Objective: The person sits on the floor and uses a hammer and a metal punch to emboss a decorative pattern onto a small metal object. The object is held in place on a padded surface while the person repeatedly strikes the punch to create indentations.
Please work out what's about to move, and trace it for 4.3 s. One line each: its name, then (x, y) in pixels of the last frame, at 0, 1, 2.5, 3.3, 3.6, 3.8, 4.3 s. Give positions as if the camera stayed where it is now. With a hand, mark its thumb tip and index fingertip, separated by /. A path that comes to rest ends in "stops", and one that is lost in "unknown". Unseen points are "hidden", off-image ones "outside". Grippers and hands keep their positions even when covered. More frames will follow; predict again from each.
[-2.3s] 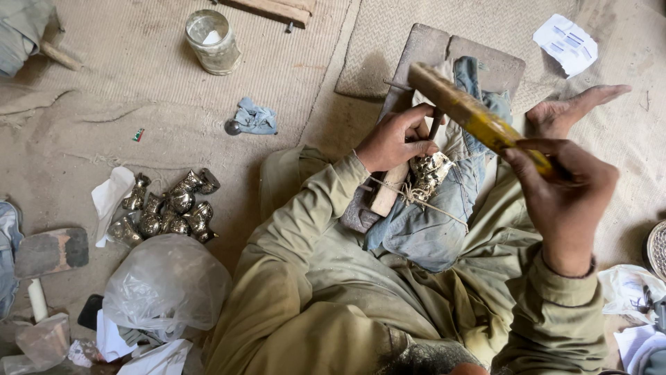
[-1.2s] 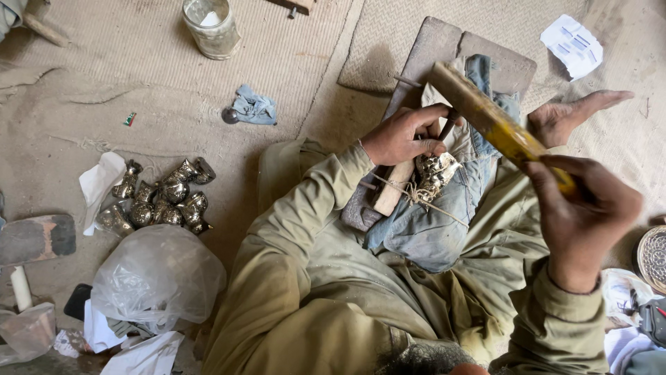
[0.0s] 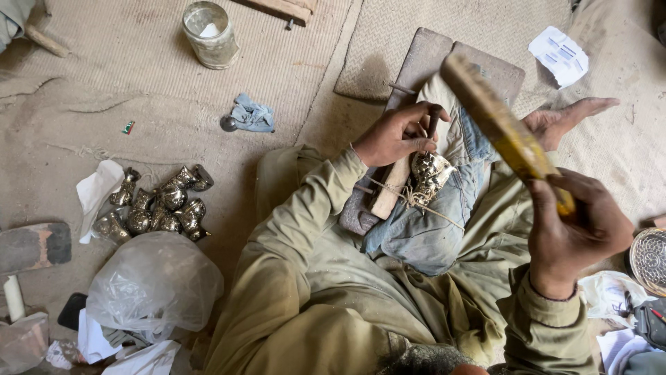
wooden striking stick with yellow handle: (506, 133) (504, 92) (506, 103) (512, 94) (491, 125) (491, 126) (498, 129)
left hand: (437, 147)/(448, 117) (434, 146)/(440, 117) (435, 152)/(442, 123) (434, 152)/(440, 126) stops
right hand: (539, 180)/(551, 179) (535, 131)/(546, 132) (541, 136)/(547, 136) (541, 141)/(555, 140) (520, 157)/(534, 149) (522, 156)/(538, 153) (535, 152)/(547, 153)

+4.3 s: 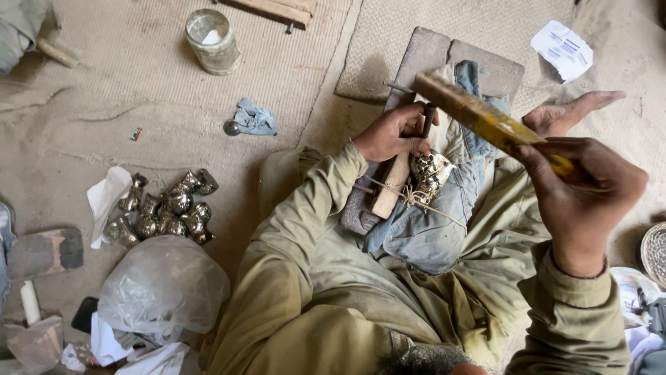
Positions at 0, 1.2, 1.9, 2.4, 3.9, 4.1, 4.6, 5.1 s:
wooden striking stick with yellow handle: (493, 125) (523, 227) (491, 117) (488, 110) (487, 140) (493, 114) (490, 144) (505, 145)
dark metal punch: (427, 125) (412, 139) (423, 135) (422, 134) (427, 139) (427, 134) (428, 137) (431, 145)
left hand: (428, 151)/(435, 124) (421, 153)/(417, 134) (438, 149)/(422, 127) (439, 147)/(422, 125) (439, 150)/(428, 113) (438, 153)/(425, 121) (437, 155)/(433, 129) (436, 163)/(434, 140)
right hand: (531, 147)/(543, 147) (462, 226)/(480, 204) (511, 165)/(535, 131) (508, 158)/(520, 139) (504, 171)/(520, 154) (512, 170)/(526, 154) (507, 172)/(527, 158) (509, 206)/(537, 182)

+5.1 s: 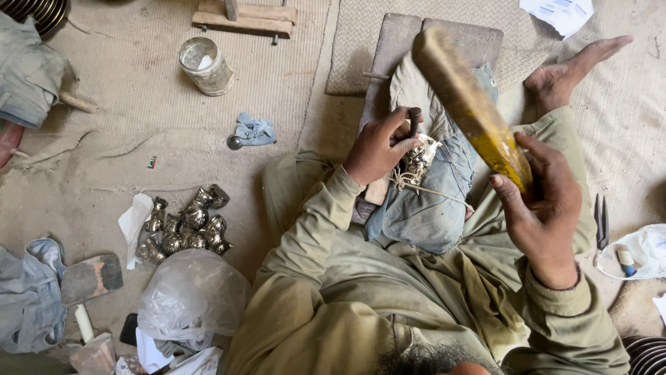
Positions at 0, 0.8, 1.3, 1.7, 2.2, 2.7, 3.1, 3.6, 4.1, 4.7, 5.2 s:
wooden striking stick with yellow handle: (477, 115) (469, 127) (468, 135) (471, 134) (479, 129) (474, 143) (467, 142) (476, 137) (440, 152) (440, 155) (442, 158)
dark metal punch: (413, 125) (415, 126) (416, 126) (417, 128) (422, 129) (423, 132) (421, 134) (403, 140) (405, 140) stops
left hand: (421, 143)/(415, 119) (421, 142)/(419, 112) (422, 141)/(420, 110) (423, 143)/(426, 110) (424, 143)/(430, 112) (427, 144)/(429, 114) (425, 149)/(426, 123) (413, 152)/(405, 129) (413, 152)/(407, 127) (412, 152)/(407, 139) (413, 152)/(408, 136)
right hand: (490, 176)/(514, 148) (481, 175)/(502, 148) (486, 173)/(509, 153) (492, 177)/(515, 158) (496, 183)/(516, 168) (500, 188)/(523, 173) (498, 195)/(522, 182) (492, 186)/(518, 166) (472, 199)/(491, 180) stops

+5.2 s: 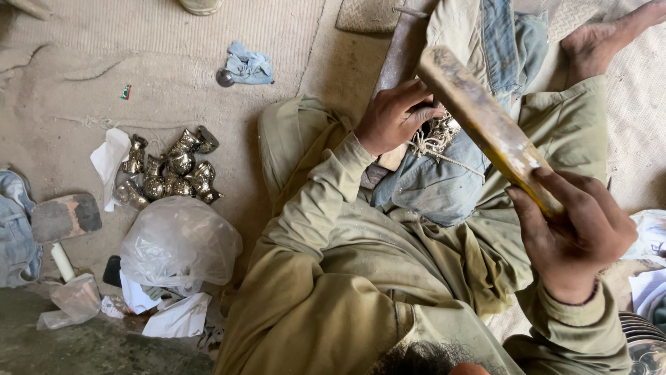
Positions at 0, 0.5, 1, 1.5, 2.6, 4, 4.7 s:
wooden striking stick with yellow handle: (489, 131) (499, 131) (484, 144) (511, 139) (582, 76) (582, 83) (581, 87)
dark metal punch: (435, 103) (438, 103) (423, 103) (408, 102) (459, 87) (462, 87) (455, 87)
left hand: (441, 114)/(439, 93) (439, 115)/(441, 93) (438, 118)/(437, 100) (429, 100)/(423, 91) (456, 109)/(471, 68) (456, 110)/(477, 71) (454, 113)/(468, 76)
right hand: (511, 185)/(547, 173) (510, 192)/(544, 176) (501, 196)/(542, 184) (532, 196)/(567, 183) (588, 102)/(597, 96) (583, 118)/(581, 103) (582, 124)/(582, 110)

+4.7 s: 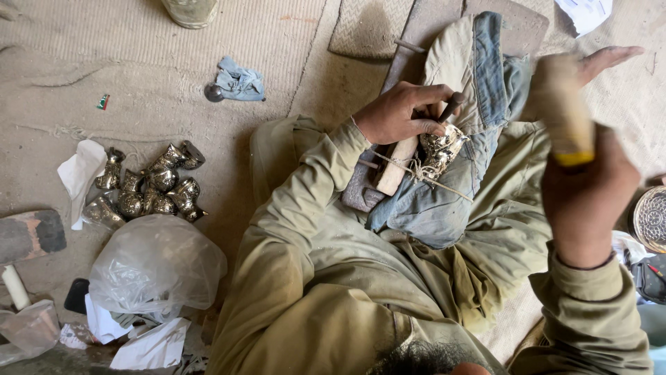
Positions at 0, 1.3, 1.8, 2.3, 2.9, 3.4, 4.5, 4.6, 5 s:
wooden striking stick with yellow handle: (564, 117) (472, 161) (444, 177) (550, 205) (560, 122) (570, 116) (569, 128) (575, 127) (571, 120)
dark metal punch: (447, 111) (438, 112) (424, 121) (423, 127) (436, 112) (442, 116) stops
small embossed brass vase: (442, 149) (440, 140) (428, 147) stops
left hand: (446, 135)/(459, 102) (433, 125)/(444, 106) (422, 120)/(424, 108) (431, 134)/(432, 121) (445, 132)/(444, 105) (449, 136)/(452, 106) (449, 135)/(451, 100) (449, 135)/(452, 102) (449, 136)/(457, 102)
right hand: (566, 148)/(567, 136) (442, 188)/(442, 161) (413, 200)/(423, 165) (509, 230)/(521, 210) (570, 147)/(575, 105) (572, 132)/(592, 83) (578, 132)/(565, 100) (577, 132)/(575, 93) (577, 139)/(585, 88)

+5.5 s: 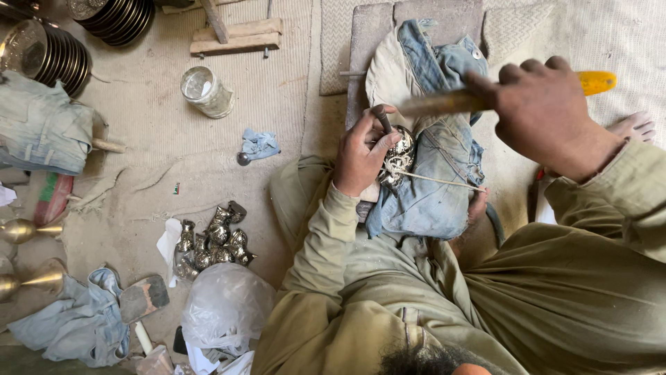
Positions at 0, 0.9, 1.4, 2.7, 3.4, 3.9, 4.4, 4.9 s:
wooden striking stick with yellow handle: (506, 95) (504, 109) (494, 97) (477, 102) (497, 90) (489, 88) (483, 96) (477, 107)
dark metal punch: (384, 122) (380, 136) hidden hidden (381, 125) (375, 131) (377, 130) (377, 138)
left hand: (398, 134)/(391, 109) (399, 137)/(385, 130) (393, 135)/(378, 123) (396, 132)/(382, 118) (397, 130)/(386, 130) (394, 134)/(379, 121) (396, 135)/(383, 128) (398, 142)/(384, 136)
right hand: (501, 105)/(467, 73) (500, 116)/(486, 84) (494, 94)/(489, 70) (488, 102)/(480, 83) (498, 91)/(497, 73) (495, 91)/(489, 69) (477, 91)/(483, 71) (468, 98)/(486, 84)

